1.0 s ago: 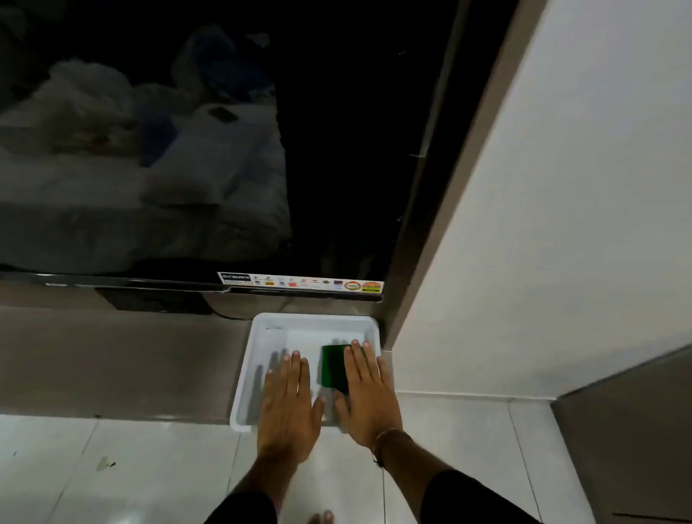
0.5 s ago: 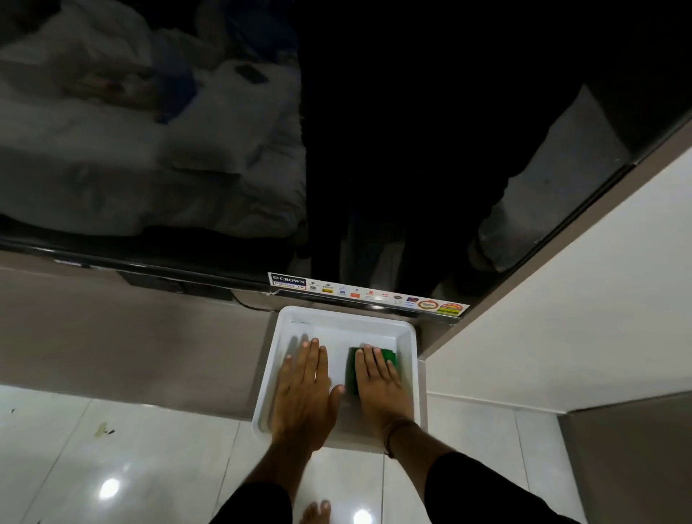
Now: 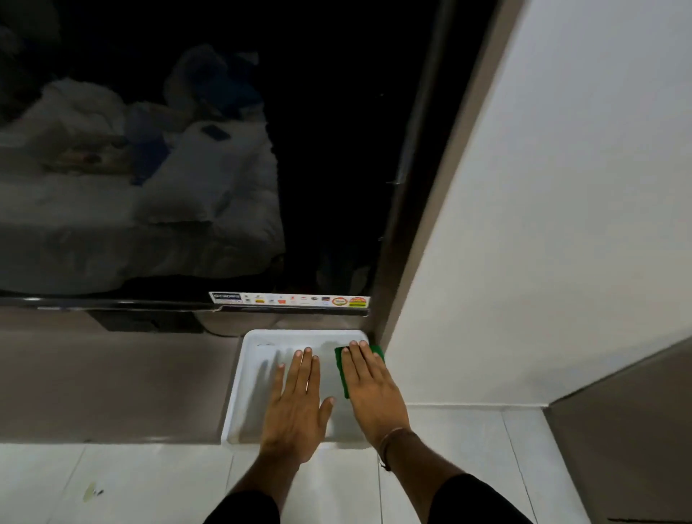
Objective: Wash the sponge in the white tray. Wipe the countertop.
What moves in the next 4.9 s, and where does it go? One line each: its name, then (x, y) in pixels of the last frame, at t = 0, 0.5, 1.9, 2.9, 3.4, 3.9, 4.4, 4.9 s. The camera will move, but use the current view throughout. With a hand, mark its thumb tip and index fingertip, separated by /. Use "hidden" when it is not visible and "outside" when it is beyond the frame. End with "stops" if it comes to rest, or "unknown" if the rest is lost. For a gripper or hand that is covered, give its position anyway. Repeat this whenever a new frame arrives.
green sponge: (357, 368) (653, 474) outside outside outside outside outside outside
left hand: (332, 395)/(312, 366) (628, 484)/(585, 411) outside outside outside outside stops
right hand: (344, 395)/(349, 348) (662, 500)/(674, 449) outside outside outside outside outside outside

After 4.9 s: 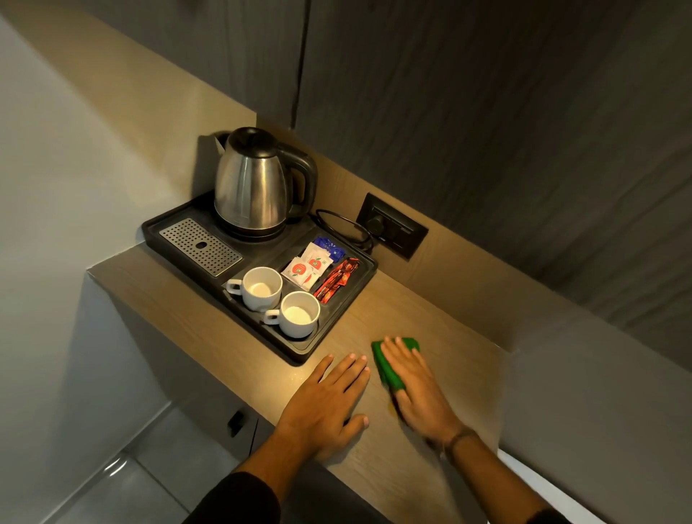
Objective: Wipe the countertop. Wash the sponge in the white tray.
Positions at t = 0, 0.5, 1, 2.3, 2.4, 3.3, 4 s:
green sponge: (395, 361) (399, 416) (407, 419) (405, 433) (424, 476) outside hidden
left hand: (370, 412)/(369, 364) (369, 412)/(368, 364) (368, 413)/(367, 366) (366, 417)/(366, 367) (366, 415)/(366, 366) outside unknown
right hand: (403, 393)/(391, 354) (400, 443)/(387, 398) (411, 463)/(399, 410) (398, 461)/(403, 408) (423, 502)/(428, 443) outside unknown

